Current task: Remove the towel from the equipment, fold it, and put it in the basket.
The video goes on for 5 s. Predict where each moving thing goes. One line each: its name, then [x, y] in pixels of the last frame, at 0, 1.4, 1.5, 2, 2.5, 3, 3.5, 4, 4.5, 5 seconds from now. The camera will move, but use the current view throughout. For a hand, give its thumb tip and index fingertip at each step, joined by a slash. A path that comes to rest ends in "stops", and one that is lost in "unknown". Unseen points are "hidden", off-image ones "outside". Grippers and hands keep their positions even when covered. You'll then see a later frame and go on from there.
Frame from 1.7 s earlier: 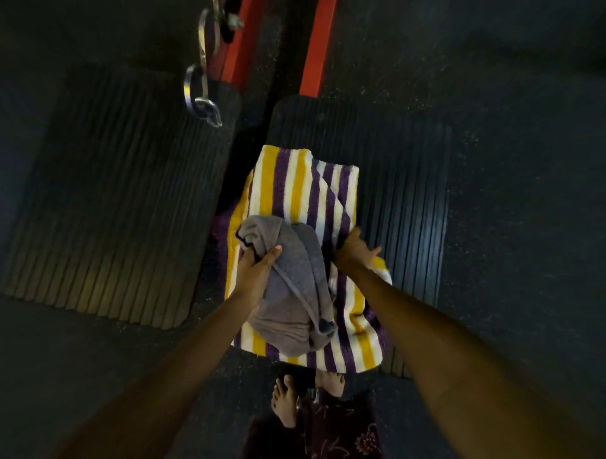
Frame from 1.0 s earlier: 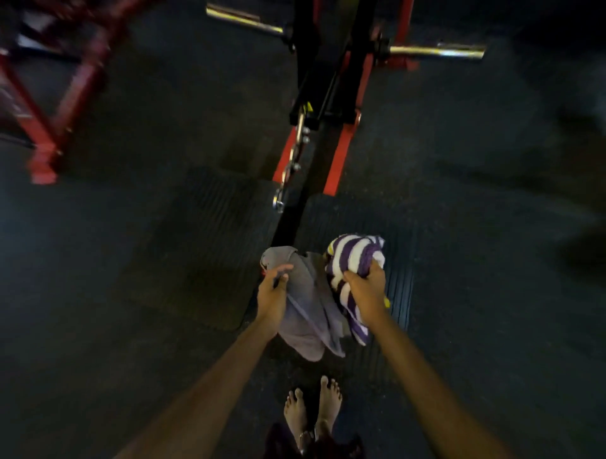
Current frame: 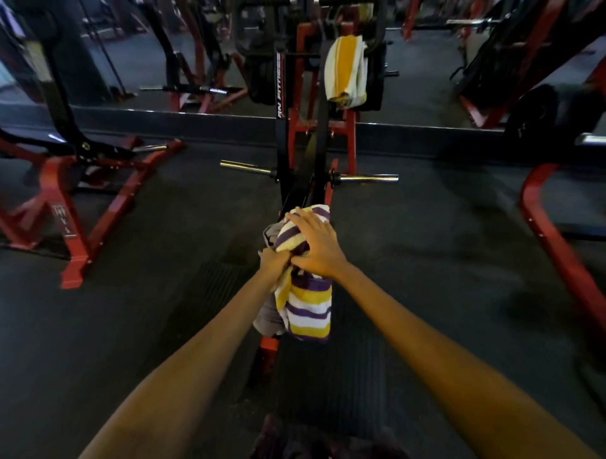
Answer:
purple, yellow and white striped towel: [307, 274] [434, 424] outside hidden hidden hidden hidden hidden hidden hidden
left hand: [290, 253]/[286, 252] [440, 383]/[450, 369] outside/[496, 458] unknown
right hand: [288, 257]/[287, 215] outside/[474, 416] outside unknown

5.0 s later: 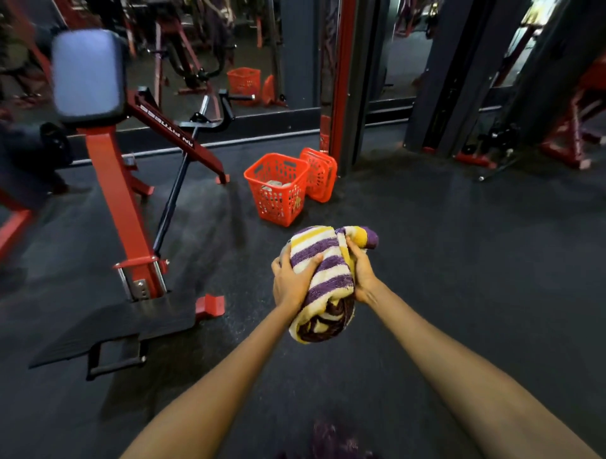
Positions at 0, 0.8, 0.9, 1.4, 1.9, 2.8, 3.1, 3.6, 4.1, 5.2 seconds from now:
purple, yellow and white striped towel: [324, 281] [320, 135] [319, 127] [316, 106] [290, 107] [275, 140] [276, 140] [278, 112] [278, 112] hidden
left hand: [321, 251]/[292, 240] [313, 128]/[300, 136] [311, 122]/[301, 129] [301, 115]/[295, 117] [279, 113]/[274, 122] [274, 138]/[266, 150] [275, 141]/[267, 150] [254, 107]/[242, 113] [207, 57]/[191, 60] [168, 93]/[160, 113]
right hand: [345, 235]/[327, 244] [324, 125]/[316, 131] [323, 120]/[314, 126] [309, 110]/[306, 114] [285, 114]/[283, 115] [275, 144]/[278, 148] [280, 143]/[281, 146] [255, 109]/[255, 113] [206, 52]/[201, 58] [162, 88]/[147, 105]

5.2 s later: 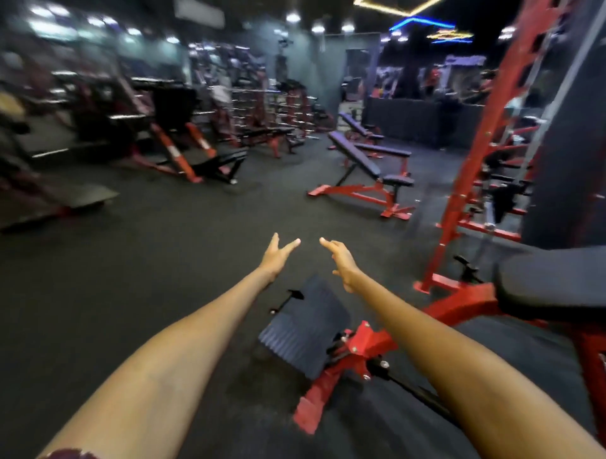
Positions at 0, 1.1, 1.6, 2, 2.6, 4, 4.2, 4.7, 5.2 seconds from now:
left hand: [300, 240]/[277, 233] [54, 229]/[28, 237] [35, 188]/[19, 197] [17, 149]/[1, 158] outside outside outside outside outside
right hand: [319, 240]/[328, 243] [73, 218]/[90, 220] [63, 178]/[72, 186] [35, 140]/[41, 148] outside/[4, 130] outside outside outside outside

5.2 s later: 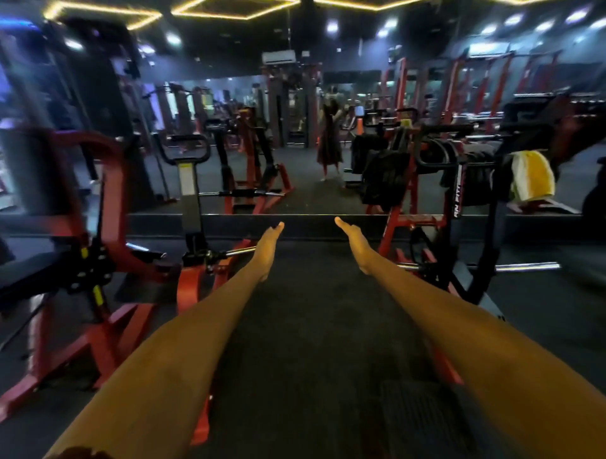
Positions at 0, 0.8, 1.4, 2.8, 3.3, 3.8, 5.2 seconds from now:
left hand: [284, 221]/[277, 229] [318, 177]/[314, 184] [339, 152]/[338, 157] [378, 155]/[377, 146] [377, 151]/[386, 143] [384, 151]/[385, 151] [378, 144]/[380, 142]
right hand: [335, 218]/[351, 225] [339, 173]/[348, 185] [352, 155]/[359, 161] [377, 150]/[391, 150] [383, 150]/[384, 151] [378, 152]/[388, 153] [380, 146]/[385, 142]

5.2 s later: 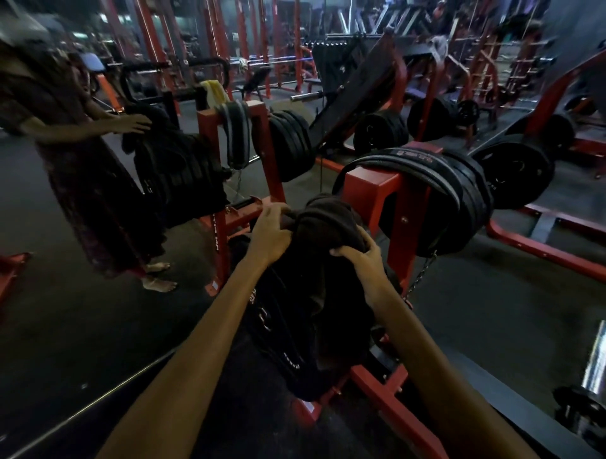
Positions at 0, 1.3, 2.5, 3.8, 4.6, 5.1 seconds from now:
dark brown towel: [317, 279] [425, 296] hidden hidden hidden hidden
left hand: [291, 226]/[288, 209] [415, 262]/[420, 270] unknown
right hand: [329, 251]/[336, 226] [423, 295]/[478, 264] unknown

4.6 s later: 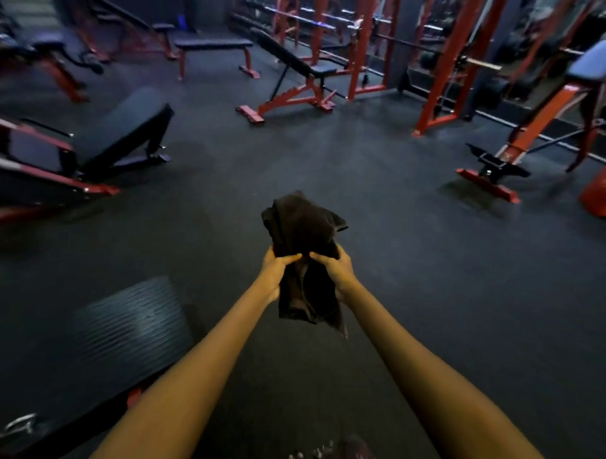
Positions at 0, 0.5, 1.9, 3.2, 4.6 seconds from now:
dark brown towel: [306, 256] [246, 181] [5, 122] outside outside
left hand: [301, 254]/[292, 239] [242, 177]/[232, 171] [11, 124]/outside outside unknown
right hand: [309, 252]/[317, 245] [247, 176]/[249, 173] [8, 117]/outside outside unknown

